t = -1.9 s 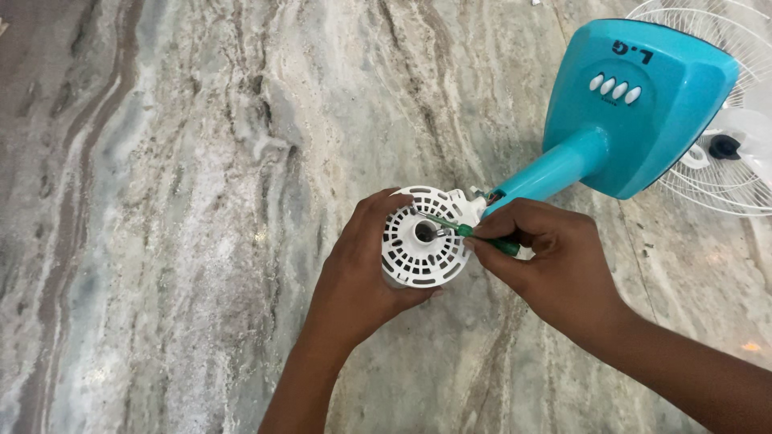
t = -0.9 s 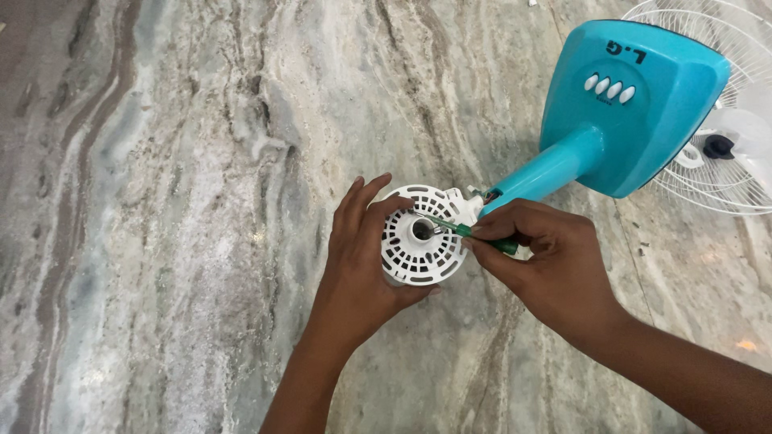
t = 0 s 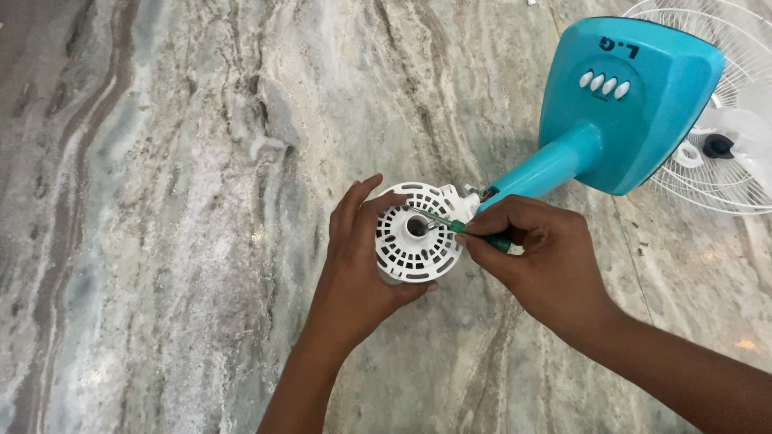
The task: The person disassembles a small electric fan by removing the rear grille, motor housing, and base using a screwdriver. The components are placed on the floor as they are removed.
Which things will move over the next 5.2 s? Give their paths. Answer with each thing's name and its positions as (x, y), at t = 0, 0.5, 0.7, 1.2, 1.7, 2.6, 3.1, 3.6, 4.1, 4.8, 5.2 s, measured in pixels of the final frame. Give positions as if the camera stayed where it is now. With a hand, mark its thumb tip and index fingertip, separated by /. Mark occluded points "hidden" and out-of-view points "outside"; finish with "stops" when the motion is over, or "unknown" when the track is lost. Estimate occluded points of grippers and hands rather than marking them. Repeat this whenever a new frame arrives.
green-handled screwdriver: (460, 227) (458, 227) (459, 227) (461, 225) (455, 224) (452, 222) (457, 223) (455, 224) (453, 224) (456, 218) (448, 192)
small metal screw: (408, 209) (407, 208) (407, 208) (409, 206) (403, 205) (400, 206) (402, 207) (401, 207) (398, 205) (394, 202) (380, 178)
left hand: (438, 291)/(403, 197) (437, 293)/(404, 198) (436, 296)/(405, 197) (429, 253)/(411, 196) (395, 204)/(397, 193) (389, 200)/(383, 189) (396, 200)/(392, 200) (393, 200)/(389, 192) (391, 209)/(386, 191) (388, 205)/(379, 201) (381, 177)/(375, 173)
right hand: (469, 244)/(469, 233) (472, 244)/(470, 234) (472, 244)/(470, 232) (472, 243)/(472, 231) (463, 240)/(466, 230) (462, 238)/(463, 226) (471, 238)/(471, 227) (465, 237)/(466, 226) (464, 237)/(464, 226) (466, 232)/(467, 220) (444, 205)/(430, 193)

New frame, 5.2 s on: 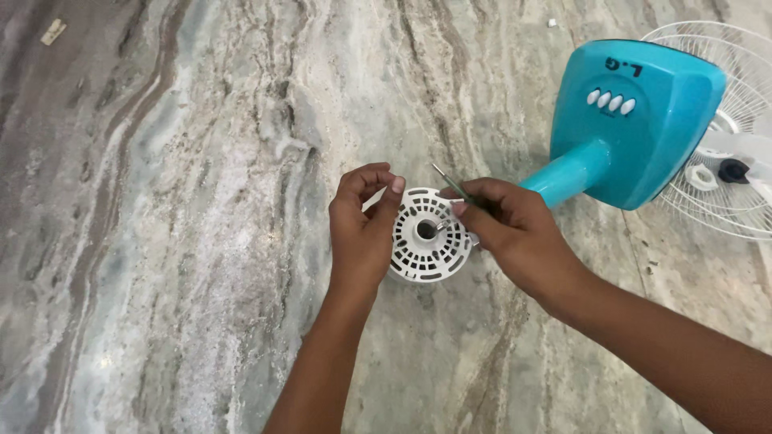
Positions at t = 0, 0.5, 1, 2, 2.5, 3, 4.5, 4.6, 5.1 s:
teal and white table fan body: (560, 178) (573, 169) (549, 177) (556, 172) (557, 174) (553, 175) (547, 175) (545, 174) (528, 185)
green-handled screwdriver: (463, 195) (500, 208) (598, 208) (662, 248) (666, 242) (666, 248) (643, 170) (594, 188) (551, 223)
small metal screw: (399, 180) (445, 210) hidden hidden hidden hidden hidden hidden hidden
left hand: (401, 178)/(396, 175) (447, 206)/(444, 205) (454, 218)/(439, 203) (459, 238)/(431, 198) (459, 238)/(435, 200) (461, 240)/(433, 199) (434, 280)/(397, 192) (434, 277)/(396, 191) (404, 263)/(373, 180)
right hand: (458, 207)/(445, 196) (456, 216)/(457, 202) (562, 207)/(559, 200) (639, 260)/(643, 260) (660, 252)/(650, 246) (664, 258)/(651, 250) (616, 179)/(610, 174) (589, 196)/(581, 188) (535, 233)/(531, 220)

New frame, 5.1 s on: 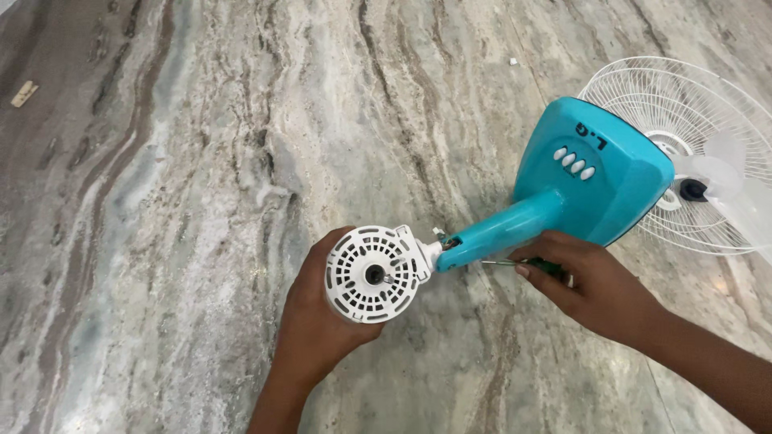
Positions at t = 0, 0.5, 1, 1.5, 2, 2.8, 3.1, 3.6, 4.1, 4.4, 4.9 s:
teal and white table fan body: (504, 231) (491, 227) (492, 238) (494, 239) (588, 252) (592, 218) (668, 312) (604, 271) (669, 297) (611, 278) (567, 298)
green-handled screwdriver: (531, 263) (558, 239) (518, 259) (640, 291) outside hidden hidden (565, 249) (537, 278) (592, 240) (594, 268)
left hand: (388, 317)/(351, 234) (377, 307)/(332, 221) (398, 323)/(341, 228) (390, 327)/(349, 242) (439, 279)/(479, 154) (463, 213)/(594, 183) (512, 249)/(682, 305) (606, 239)/(759, 278) (567, 212)/(694, 228) (669, 215)/(665, 42) (598, 312)/(649, 143)
right hand: (517, 274)/(511, 260) (549, 253)/(548, 240) (531, 260)/(499, 215) (528, 270)/(502, 218) outside/(743, 305) outside outside (556, 273)/(551, 232) (519, 270)/(500, 284) (582, 245)/(546, 243) (566, 276)/(541, 271)

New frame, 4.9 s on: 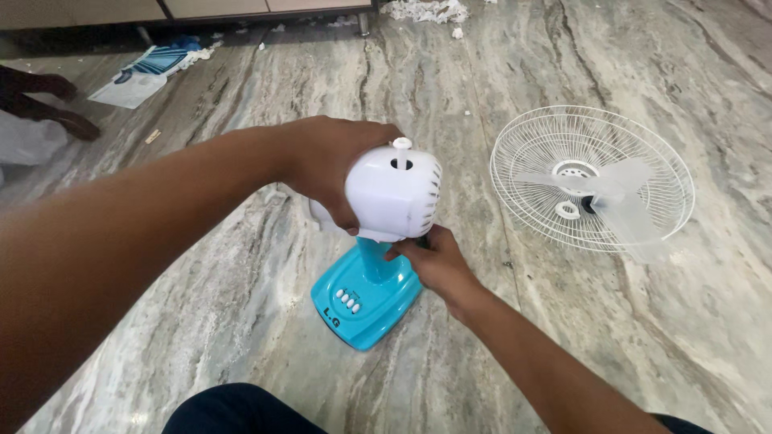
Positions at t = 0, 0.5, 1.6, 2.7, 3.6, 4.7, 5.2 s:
green-handled screwdriver: (422, 242) (410, 235) (409, 232) (403, 257) (414, 238) stops
left hand: (348, 234)/(401, 152) (377, 216)/(391, 135) (385, 216)/(388, 138) (387, 213)/(390, 136) stops
right hand: (395, 243)/(389, 243) (384, 230)/(390, 247) (397, 229)/(389, 248) (400, 227)/(381, 257) (389, 237)/(399, 235) (384, 243)/(395, 250) (400, 233)/(391, 245)

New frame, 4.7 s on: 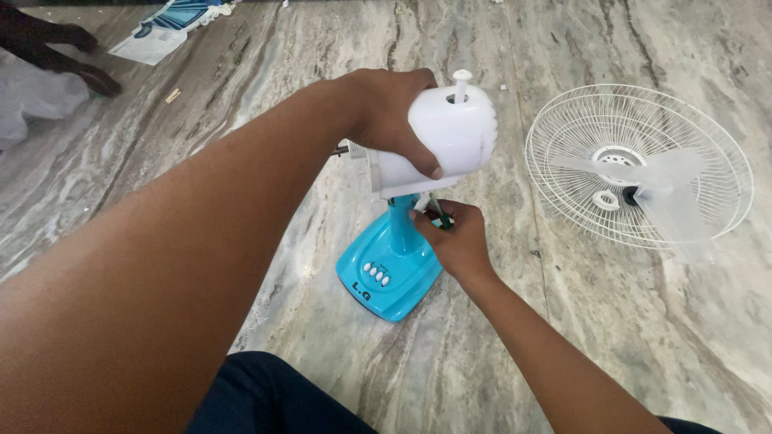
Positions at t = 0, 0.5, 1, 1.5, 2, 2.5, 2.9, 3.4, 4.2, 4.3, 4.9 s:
right hand: (412, 215)/(421, 223) (429, 205)/(417, 217) (408, 211)/(415, 223) (424, 196)/(430, 206) (414, 211)/(424, 208) (431, 201)/(421, 226) (421, 201)/(419, 220) (414, 209)/(427, 210) (421, 194)/(414, 200) (417, 198)/(416, 193) (418, 217)/(427, 202)

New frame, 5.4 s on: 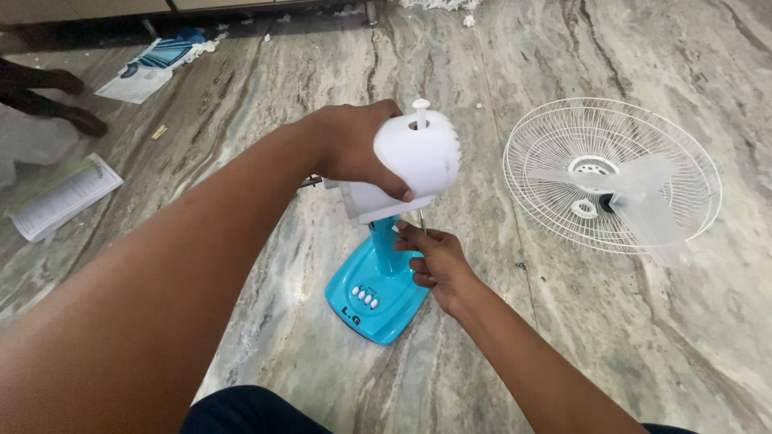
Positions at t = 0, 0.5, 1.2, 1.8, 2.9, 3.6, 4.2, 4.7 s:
right hand: (403, 223)/(401, 240) (412, 227)/(406, 228) (399, 237)/(406, 226) (400, 221)/(404, 241) (408, 227)/(405, 242) (406, 216)/(399, 247) (396, 233)/(410, 232) (391, 235)/(405, 234)

